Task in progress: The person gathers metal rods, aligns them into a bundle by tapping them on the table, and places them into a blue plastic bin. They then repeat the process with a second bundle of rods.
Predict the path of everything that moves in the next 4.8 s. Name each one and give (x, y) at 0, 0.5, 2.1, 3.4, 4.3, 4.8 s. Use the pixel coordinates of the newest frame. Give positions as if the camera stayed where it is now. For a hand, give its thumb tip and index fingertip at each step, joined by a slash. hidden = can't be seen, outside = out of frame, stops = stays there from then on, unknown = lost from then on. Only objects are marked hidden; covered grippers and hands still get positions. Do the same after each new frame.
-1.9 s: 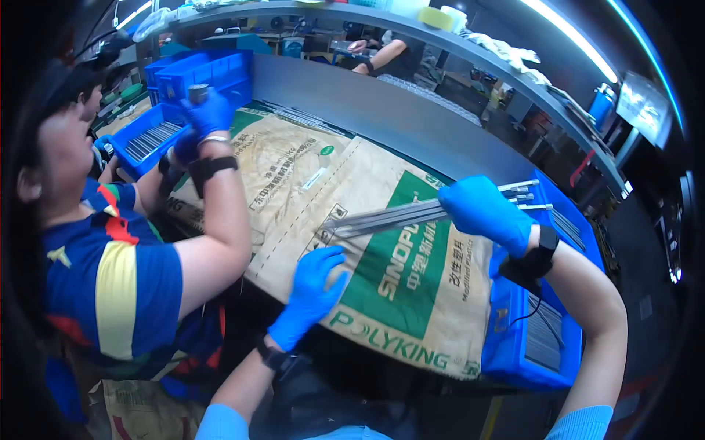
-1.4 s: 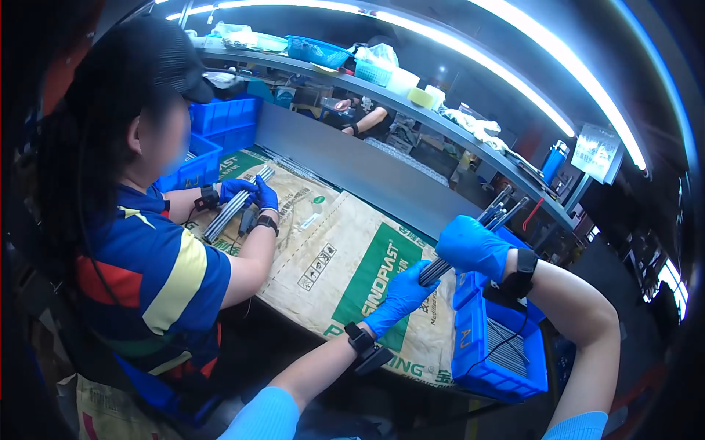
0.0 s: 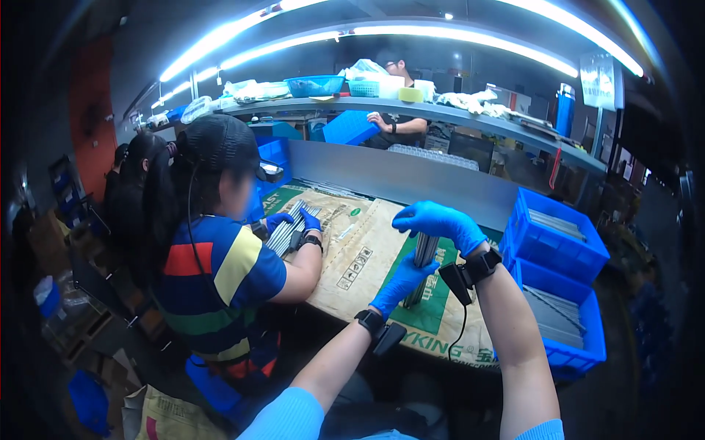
bundle of metal rods: (423, 260) (433, 259) (419, 302) (411, 344) (406, 348) (402, 349)
left hand: (437, 263)/(431, 255) (446, 267)/(443, 257) (435, 289)/(435, 291) (418, 350)/(424, 357) (401, 361)/(407, 364) (397, 362)/(400, 361)
right hand: (394, 222)/(395, 223) (418, 217)/(420, 208) (415, 361)/(403, 347) (407, 371)/(392, 376) (410, 385)/(398, 384) (409, 386)/(399, 384)

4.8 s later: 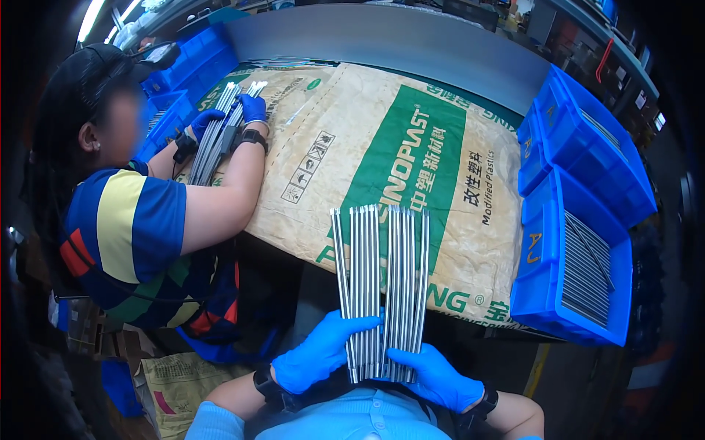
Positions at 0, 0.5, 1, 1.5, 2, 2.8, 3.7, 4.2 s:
bundle of metal rods: (382, 295) (380, 296) (382, 293) (384, 292) (385, 292) (394, 285) stops
right hand: (391, 353)/(380, 343) (393, 350)/(382, 341) (404, 351)/(391, 340) (399, 358)/(386, 341) (392, 358)/(386, 338) (394, 353)/(395, 336) stops

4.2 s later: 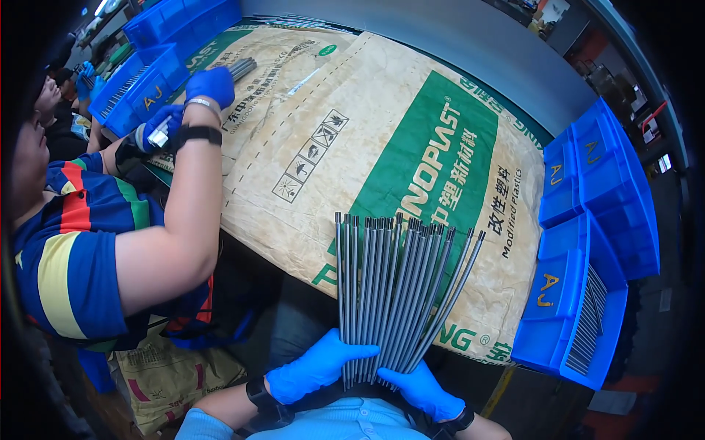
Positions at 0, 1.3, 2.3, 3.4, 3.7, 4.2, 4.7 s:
left hand: (375, 352)/(377, 327) (381, 333)/(389, 322) (367, 368)/(376, 348) (382, 359)/(390, 342) (385, 358)/(388, 340) (370, 355)/(379, 341) (366, 355)/(377, 341)
right hand: (381, 371)/(382, 350) (411, 369)/(388, 346) (427, 364)/(378, 346) (409, 364)/(384, 345) (409, 369)/(383, 357) (411, 371)/(387, 360) (402, 383)/(387, 364)

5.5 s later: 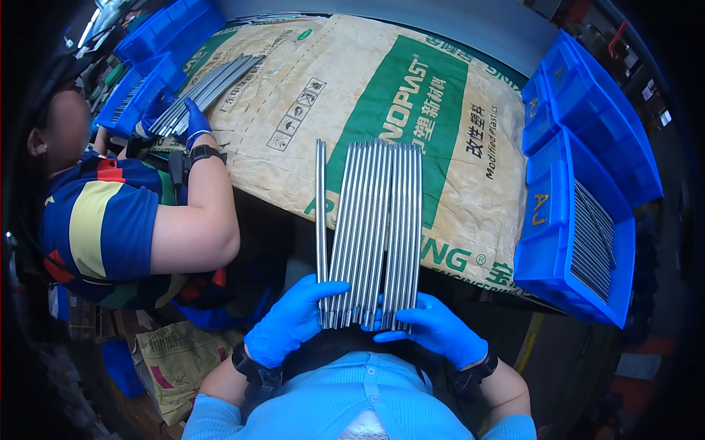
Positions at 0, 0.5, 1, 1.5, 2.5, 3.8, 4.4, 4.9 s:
bundle of metal rods: (371, 235) (371, 234) (372, 234) (369, 235) (373, 233) (379, 243) (325, 136) (372, 108)
left hand: (345, 284)/(359, 273) (345, 285)/(357, 274) (352, 290)/(359, 270) (345, 290)/(359, 276) (366, 285)/(374, 269) (384, 285)/(398, 277) (255, 127)/(375, 164) (401, 45)/(409, 11)
right hand: (395, 315)/(379, 299) (390, 315)/(380, 299) (391, 314)/(381, 296) (397, 314)/(385, 294) (387, 309)/(380, 292) (386, 343)/(379, 340) (329, 173)/(323, 143) (348, 150)/(353, 129)

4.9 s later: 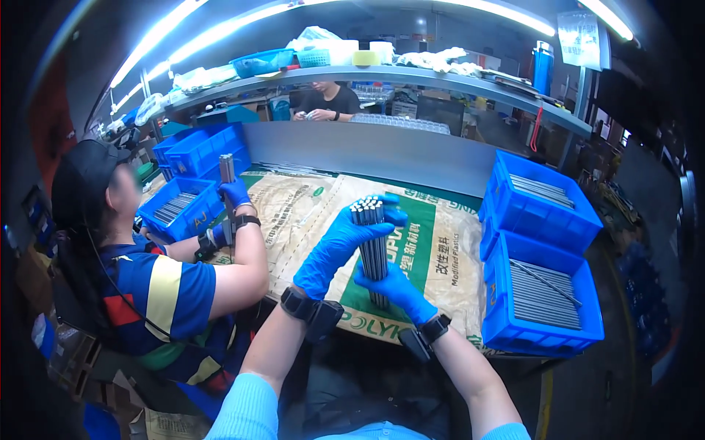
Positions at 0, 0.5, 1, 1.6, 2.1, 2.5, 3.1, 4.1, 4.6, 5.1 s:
bundle of metal rods: (373, 253) (369, 269) (352, 279) (328, 284) (338, 273) (341, 273) (372, 251) (389, 345) stops
left hand: (387, 222)/(389, 201) (390, 252)/(391, 239) (368, 273)/(370, 258) (331, 274)/(335, 260) (344, 251)/(352, 229) (344, 255)/(357, 229) (392, 279)/(391, 274) (394, 363)/(400, 366) (377, 361)/(387, 365) (382, 365)/(388, 364)
right hand: (359, 279)/(360, 267) (356, 318)/(354, 308) (353, 319)/(355, 311) (353, 321)/(353, 312) (354, 317)/(355, 309) (354, 317)/(355, 308) (360, 312)/(361, 306) (381, 384)/(368, 382) (389, 384)/(377, 381) (387, 386)/(376, 381)

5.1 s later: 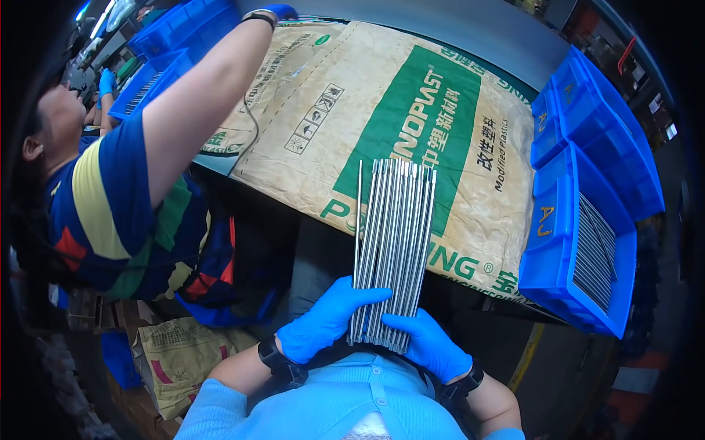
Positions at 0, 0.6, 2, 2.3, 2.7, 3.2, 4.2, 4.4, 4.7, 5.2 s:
bundle of metal rods: (393, 255) (396, 259) (620, 266) (625, 271) (595, 281) (587, 264) (573, 267) hidden hidden hidden
left hand: (385, 290)/(394, 284) (403, 300)/(416, 294) (622, 146)/(619, 172) (565, 152)/(562, 170) (559, 260)/(544, 256) (592, 274)/(604, 244) (559, 296)/(562, 258) (564, 289)/(565, 247) (563, 241)/(563, 201) (563, 228)/(566, 179)
right hand: (387, 317)/(375, 301) (383, 317)/(358, 308) (584, 378)/(577, 367) (628, 339)/(624, 333) (614, 327)/(608, 321) (591, 282)/(589, 272) (581, 278)/(577, 260) (582, 299)/(582, 264) (581, 259)/(584, 224) (598, 272)/(607, 240)

